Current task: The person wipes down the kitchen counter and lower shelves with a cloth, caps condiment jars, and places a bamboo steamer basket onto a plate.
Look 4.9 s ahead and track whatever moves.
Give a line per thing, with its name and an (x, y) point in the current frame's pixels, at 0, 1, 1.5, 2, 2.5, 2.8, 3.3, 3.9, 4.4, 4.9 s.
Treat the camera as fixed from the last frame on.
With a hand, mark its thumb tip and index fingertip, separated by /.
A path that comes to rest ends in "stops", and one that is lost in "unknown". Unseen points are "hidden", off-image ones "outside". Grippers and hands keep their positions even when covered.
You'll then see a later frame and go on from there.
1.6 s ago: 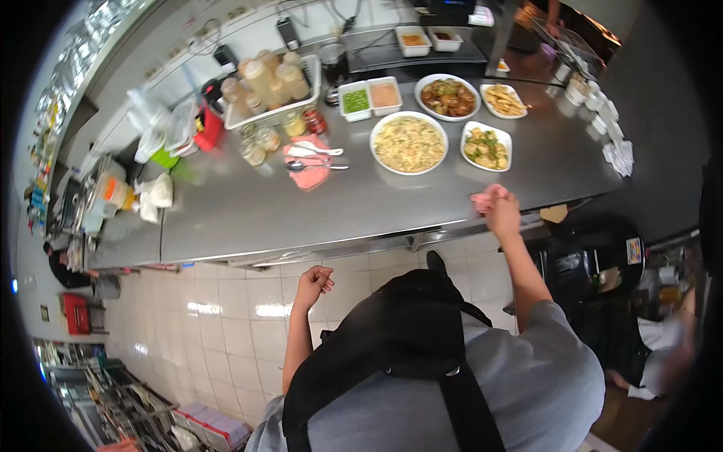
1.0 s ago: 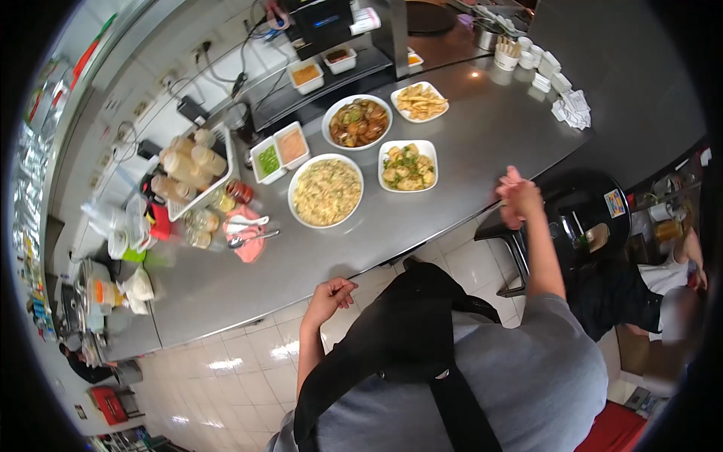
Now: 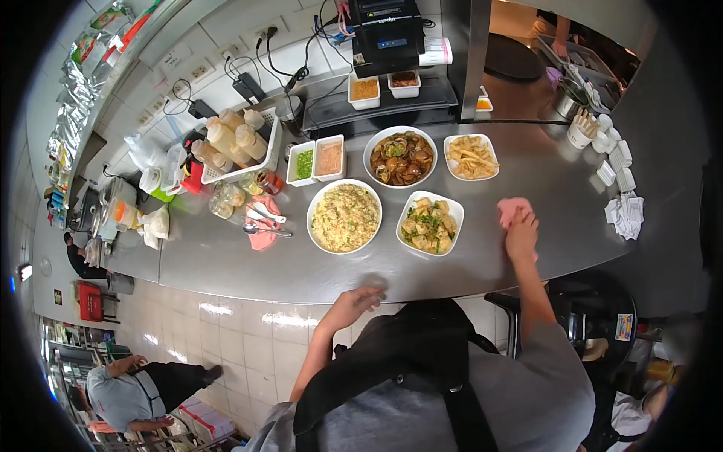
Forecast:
pink wiping cloth: (515, 212) (372, 359) (317, 361) (311, 287) (220, 304) (217, 267) (237, 312) (222, 292) (209, 273) (211, 279)
left hand: (376, 298)/(381, 291) (363, 345)/(376, 346) (318, 378)/(305, 361) (281, 373)/(277, 361) (286, 375)/(284, 371) (350, 418)/(354, 416) (264, 398)/(265, 396) (261, 375)/(265, 373) (262, 372)/(265, 370) (266, 382)/(269, 380)
right hand: (513, 224)/(523, 208) (295, 321)/(284, 305) (309, 341)/(303, 354) (305, 311)/(295, 285) (213, 298)/(208, 294) (213, 277)/(206, 258) (232, 307)/(231, 307) (220, 287)/(219, 285) (202, 269)/(203, 269) (207, 278)/(208, 278)

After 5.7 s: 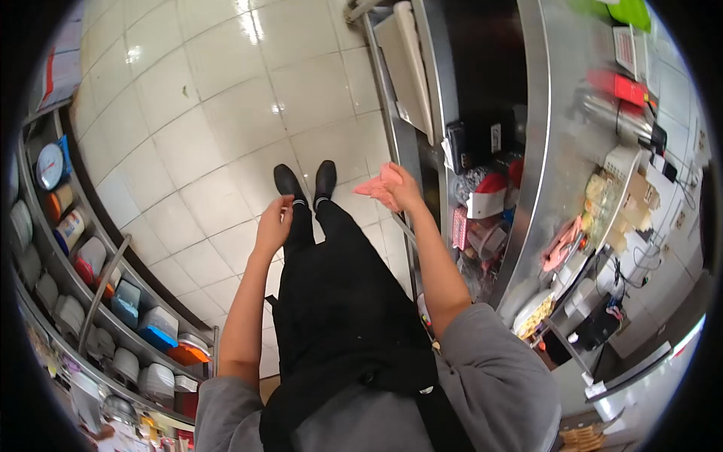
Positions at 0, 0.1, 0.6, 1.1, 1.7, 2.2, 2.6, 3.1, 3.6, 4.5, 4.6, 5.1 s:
pink wiping cloth: (382, 186) (397, 198) (450, 176) (383, 206) (345, 361) (323, 376) (375, 351) (433, 362) (435, 337) (427, 363) (429, 364) (400, 369)
black folder labeled CUTTER: (477, 142) (477, 142) (486, 135) (443, 165) (413, 361) (373, 417) (392, 416) outside outside hidden hidden hidden
left hand: (291, 207)/(292, 197) (309, 193)/(310, 183) (470, 139)/(470, 123) (427, 166)/(415, 153) (378, 356)/(377, 335) (333, 391)/(328, 385) (383, 364)/(381, 357) (436, 373)/(437, 371) (430, 345)/(430, 343) (426, 376)/(432, 368) (426, 378)/(435, 370) (416, 390)/(413, 371)
right hand: (387, 181)/(389, 165) (404, 191)/(410, 174) (467, 159)/(456, 147) (408, 195)/(398, 188) (375, 369)/(359, 363) (352, 409)/(350, 401) (377, 411)/(376, 404) outside outside (440, 450)/(442, 448) (447, 426)/(450, 420) (417, 375)/(413, 360)

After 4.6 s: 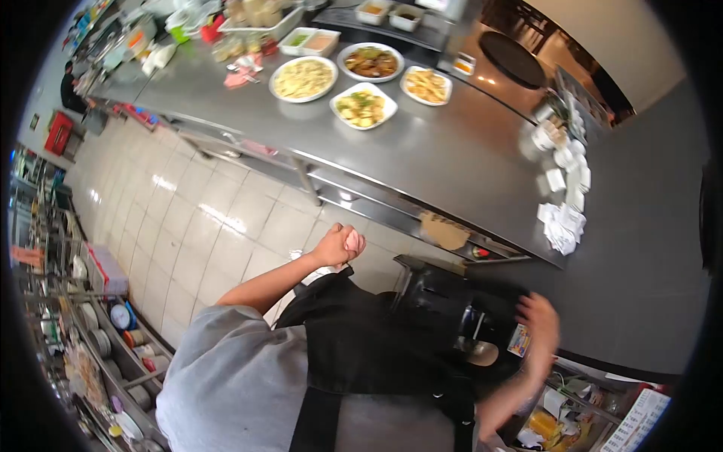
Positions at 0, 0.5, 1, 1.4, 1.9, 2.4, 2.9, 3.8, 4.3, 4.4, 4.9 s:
pink wiping cloth: (352, 241) (253, 245) (290, 187) (220, 165) (208, 151) (219, 121) (176, 133) (215, 115) (215, 115) (215, 115) (209, 120)
small translucent labeled container: (207, 98) (207, 98) (207, 98) (207, 98) (207, 98) (207, 98) (207, 98) (223, 90) (215, 80) stops
left hand: (353, 254)/(353, 235) (226, 228)/(240, 225) (184, 241)/(187, 241) (163, 221)/(168, 222) (137, 121)/(135, 110) (143, 108)/(140, 100) stops
right hand: (537, 313)/(537, 297) (239, 223)/(242, 219) (278, 176)/(288, 172) (215, 156)/(216, 155) (194, 142)/(198, 141) (201, 127)/(211, 116) (170, 130)/(166, 127) (221, 80)/(231, 70) (210, 73)/(216, 61) (210, 71)/(217, 59) (201, 123)/(212, 111)

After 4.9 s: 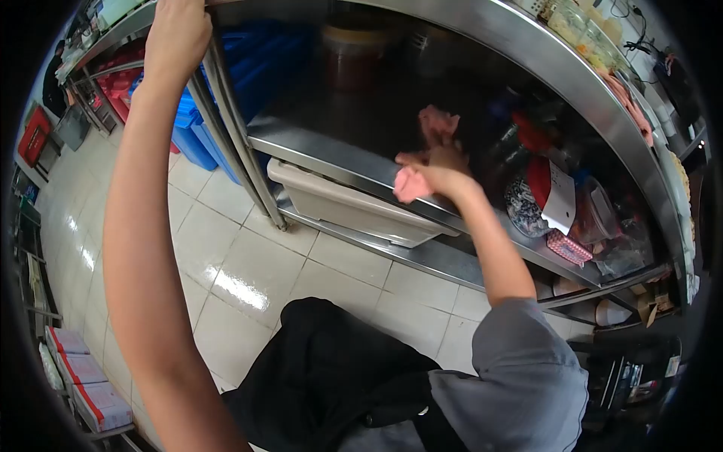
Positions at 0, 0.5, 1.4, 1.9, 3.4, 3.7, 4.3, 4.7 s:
pink wiping cloth: (426, 158) (468, 109) (376, 239) (416, 257) (388, 279) (398, 251) (303, 207) (497, 282)
left hand: (194, 4)/outside (193, 6)/outside outside (187, 6)/outside (194, 18)/outside (169, 1)/outside (165, 2)/outside (188, 4)/outside
right hand: (401, 159)/(428, 135) (464, 90)/(474, 83) (380, 218)/(365, 220) (417, 244)/(409, 245) (396, 274)/(390, 269) (399, 255)/(397, 247) (300, 217)/(298, 198) (488, 287)/(494, 280)

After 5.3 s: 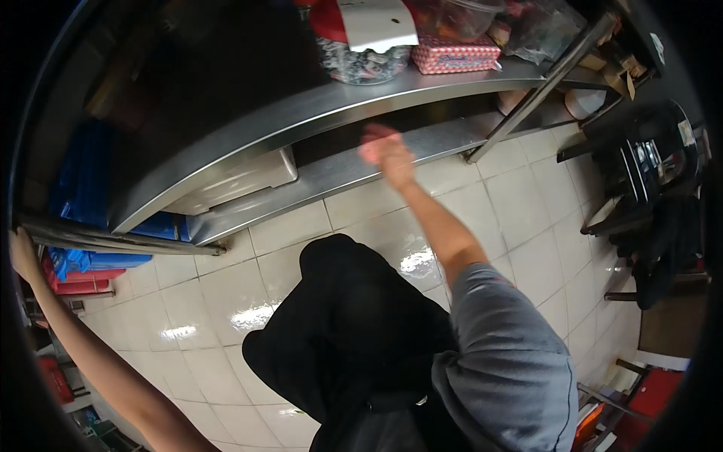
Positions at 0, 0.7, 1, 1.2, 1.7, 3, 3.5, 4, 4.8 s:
pink wiping cloth: (378, 144) (391, 126) (458, 120) (470, 170) (349, 186) (412, 221) (468, 84) (253, 84) (125, 178)
right hand: (385, 157)/(381, 145) (379, 119)/(384, 117) (454, 127)/(463, 120) (474, 162)/(478, 159) (347, 183)/(344, 181) (414, 212)/(415, 200) (469, 104)/(481, 82) (275, 105)/(270, 80) (131, 186)/(126, 182)

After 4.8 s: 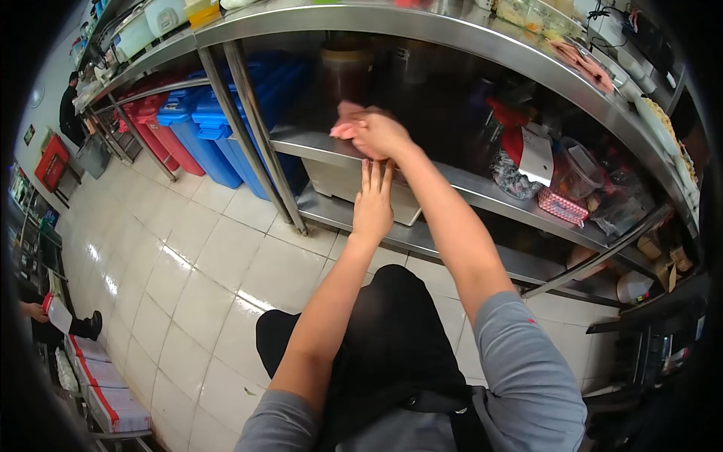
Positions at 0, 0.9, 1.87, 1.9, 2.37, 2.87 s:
pink wiping cloth: (352, 124) (364, 145) (448, 220) (452, 222) (540, 272) (415, 231)
left hand: (383, 204)/(386, 162) (372, 45)/outside (359, 34)/(353, 9) (353, 37)/(349, 14) (438, 58)/(404, 10) (313, 29)/(340, 12)
right hand: (355, 133)/(347, 126) (365, 167)/(369, 141) (444, 235)/(450, 216) (451, 236)/(460, 216) (532, 268)/(539, 269) (408, 240)/(413, 227)

